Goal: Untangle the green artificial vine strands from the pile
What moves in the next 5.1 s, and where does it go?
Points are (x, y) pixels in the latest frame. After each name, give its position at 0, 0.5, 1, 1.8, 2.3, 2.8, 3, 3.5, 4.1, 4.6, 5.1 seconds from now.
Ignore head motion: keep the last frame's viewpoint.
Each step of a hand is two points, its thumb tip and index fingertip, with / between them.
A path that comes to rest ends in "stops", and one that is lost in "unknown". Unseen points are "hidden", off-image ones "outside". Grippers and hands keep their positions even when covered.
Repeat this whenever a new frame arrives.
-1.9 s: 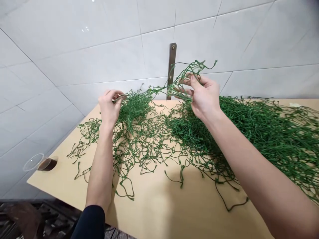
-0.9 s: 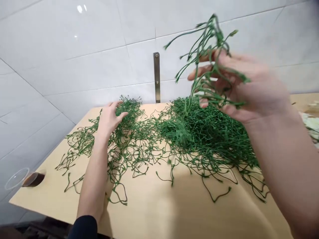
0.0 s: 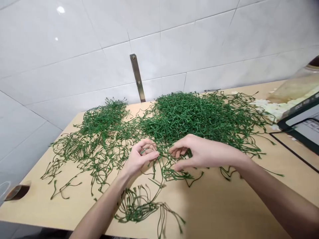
green artificial vine strand: (152, 193) (166, 194) (161, 192) (155, 192) (163, 189) (164, 198) (165, 197) (167, 205) (160, 194) (169, 196) (166, 196)
small V-shaped green sprig: (189, 185) (189, 185) (189, 185) (189, 185) (191, 192) (175, 179) (178, 183) (180, 189) (182, 190) hidden hidden
left hand: (161, 153)/(154, 147) (167, 164)/(160, 165) (172, 171)/(168, 168) (170, 167)/(165, 164) (163, 163)/(162, 166) (173, 179)/(171, 179) (174, 176)/(173, 178) (178, 186)/(173, 195) (164, 175)/(151, 196) (170, 180)/(175, 186) (166, 169)/(157, 149)
right hand: (172, 168)/(175, 163) (170, 162)/(167, 160) (175, 162)/(175, 163) (176, 158)/(178, 153) (185, 176)/(183, 168) (182, 142)/(182, 145) (178, 177)/(178, 172) (176, 186)/(179, 193) (183, 179)/(197, 194) (184, 146)/(180, 144) (174, 178)/(174, 177)

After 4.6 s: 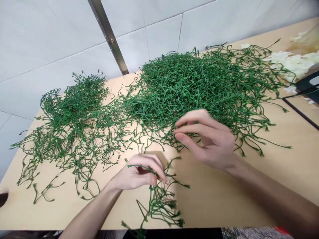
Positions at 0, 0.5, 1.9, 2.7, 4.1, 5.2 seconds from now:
green artificial vine strand: (159, 202) (156, 202) (148, 221) (158, 210) (163, 195) (161, 192)
left hand: (159, 183)/(167, 183) (155, 166)/(144, 137) (158, 192)/(146, 214) (163, 201)/(161, 201) (161, 171)/(164, 157) (157, 165)/(154, 154)
right hand: (178, 132)/(172, 132) (166, 177)/(166, 175) (169, 188)/(171, 202) (184, 121)/(183, 104) (164, 162)/(169, 170) (161, 156)/(162, 165)

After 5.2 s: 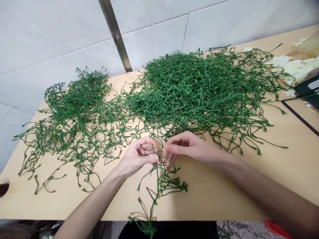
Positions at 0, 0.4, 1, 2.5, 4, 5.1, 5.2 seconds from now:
green artificial vine strand: (162, 185) (162, 185) (169, 188) (161, 187) (155, 217) (161, 185) (161, 185)
left hand: (159, 159)/(156, 150) (162, 160)/(155, 151) (164, 163)/(159, 155) (169, 166)/(159, 152) unknown
right hand: (164, 151)/(164, 159) (162, 154)/(161, 154) (172, 167)/(165, 155) (166, 159)/(163, 164) (194, 223)/(200, 216) (164, 161)/(164, 160) (165, 170)/(164, 163)

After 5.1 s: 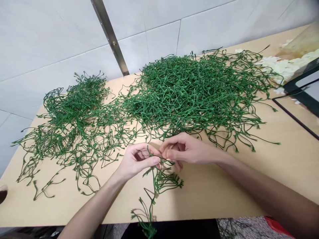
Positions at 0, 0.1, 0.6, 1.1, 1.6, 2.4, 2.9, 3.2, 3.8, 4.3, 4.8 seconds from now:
green artificial vine strand: (159, 185) (159, 185) (160, 189) (154, 191) (154, 195) (150, 214) (144, 222) (125, 224) (157, 199) (160, 195) (161, 190)
left hand: (161, 159)/(160, 157) (162, 159)/(159, 158) (164, 163)/(162, 167) (164, 163)/(161, 182) (166, 164)/(161, 185) (156, 189)/(143, 208) (154, 224)/(146, 228) (125, 208)/(118, 220) (162, 181)/(165, 190) (165, 170)/(170, 165) (162, 161)/(163, 158)
right hand: (161, 160)/(161, 160) (162, 169)/(161, 163) (163, 159)/(167, 160) (162, 168)/(168, 179) (167, 159)/(169, 174) (167, 188)/(174, 211) (179, 229)/(187, 234) outside (176, 105)/(174, 99) (158, 156)/(163, 161) (162, 170)/(164, 166)

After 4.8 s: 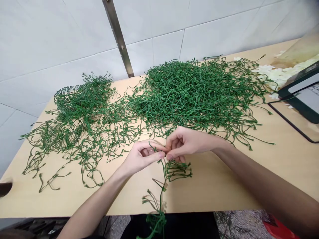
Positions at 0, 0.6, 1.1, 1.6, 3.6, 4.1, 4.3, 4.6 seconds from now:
green artificial vine strand: (165, 181) (160, 181) (155, 183) (152, 184) (125, 189) (132, 188) (129, 192) (126, 196)
left hand: (167, 155)/(167, 153) (166, 153)/(165, 149) (169, 154)/(164, 163) (168, 156)/(158, 169) (147, 188)/(146, 202) (160, 170)/(158, 192) (162, 180)/(158, 194) (165, 174)/(168, 191)
right hand: (167, 163)/(168, 160) (165, 159)/(163, 152) (166, 156)/(165, 159) (167, 174)/(172, 171) (166, 179)/(174, 186) (166, 151)/(179, 164) (170, 167)/(178, 177) (191, 215)/(181, 203)

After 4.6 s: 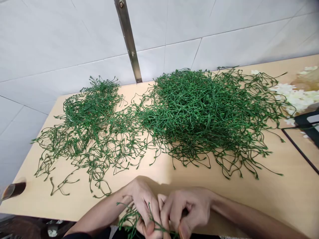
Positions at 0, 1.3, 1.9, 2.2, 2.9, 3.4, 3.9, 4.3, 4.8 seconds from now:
green artificial vine strand: (135, 221) (158, 209) (158, 208) (157, 209) (164, 212) (157, 212) (148, 214) (154, 218) (162, 205)
left hand: (173, 204)/(173, 214) (163, 173)/(161, 193) (168, 169)/(158, 185) (168, 172)/(156, 187) (167, 184)/(163, 196) (167, 180)/(158, 193) (164, 180)/(148, 196) (166, 176)/(162, 194) (168, 180)/(157, 180)
right hand: outside/(187, 234) (167, 151)/(171, 146) (170, 176)/(168, 181) (162, 188)/(168, 185) (170, 179)/(167, 186) (169, 186)/(168, 189) (164, 198)/(180, 186) (173, 172)/(178, 172) (179, 125)/(178, 111)

